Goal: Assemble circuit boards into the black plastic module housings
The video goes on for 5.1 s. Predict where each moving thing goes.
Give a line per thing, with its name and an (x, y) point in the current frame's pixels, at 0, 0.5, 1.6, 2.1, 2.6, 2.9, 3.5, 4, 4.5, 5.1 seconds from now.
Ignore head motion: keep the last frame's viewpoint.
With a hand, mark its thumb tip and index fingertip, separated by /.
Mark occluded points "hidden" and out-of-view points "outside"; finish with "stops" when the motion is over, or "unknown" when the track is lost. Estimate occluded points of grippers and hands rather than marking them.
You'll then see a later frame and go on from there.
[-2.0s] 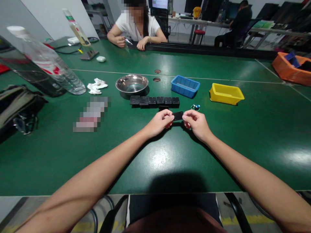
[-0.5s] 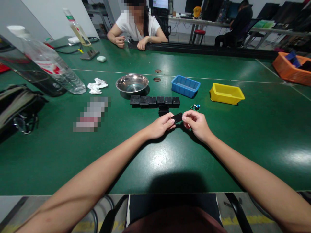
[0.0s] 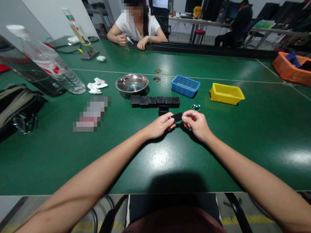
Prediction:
left hand: (178, 119)/(173, 124) (179, 119)/(173, 124) (178, 115)/(171, 119) stops

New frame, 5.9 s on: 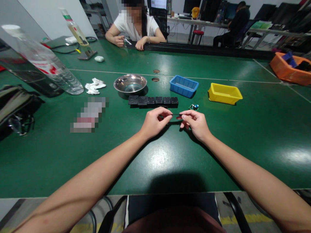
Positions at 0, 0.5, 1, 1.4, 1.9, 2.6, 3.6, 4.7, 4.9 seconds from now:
left hand: (173, 117)/(172, 117) (171, 116)/(172, 116) (173, 117)/(171, 116) (173, 118)/(171, 116) (174, 118)/(171, 117) (174, 119)/(171, 117) (174, 119)/(171, 117) (169, 115)/(167, 111) (163, 116)/(163, 111)

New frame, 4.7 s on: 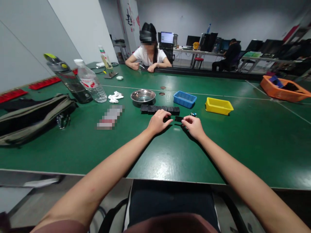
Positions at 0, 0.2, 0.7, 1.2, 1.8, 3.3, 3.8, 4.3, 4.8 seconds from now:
small green circuit board: (193, 115) (193, 115) (193, 116) (185, 117) (180, 118) stops
left hand: (172, 121)/(170, 118) (167, 122)/(167, 118) (166, 119)/(165, 117) (178, 122)/(178, 111) (175, 120)/(176, 114) stops
right hand: (181, 120)/(182, 122) (182, 119)/(183, 120) (190, 117)/(191, 110) (185, 119)/(184, 112) (180, 122)/(178, 114) stops

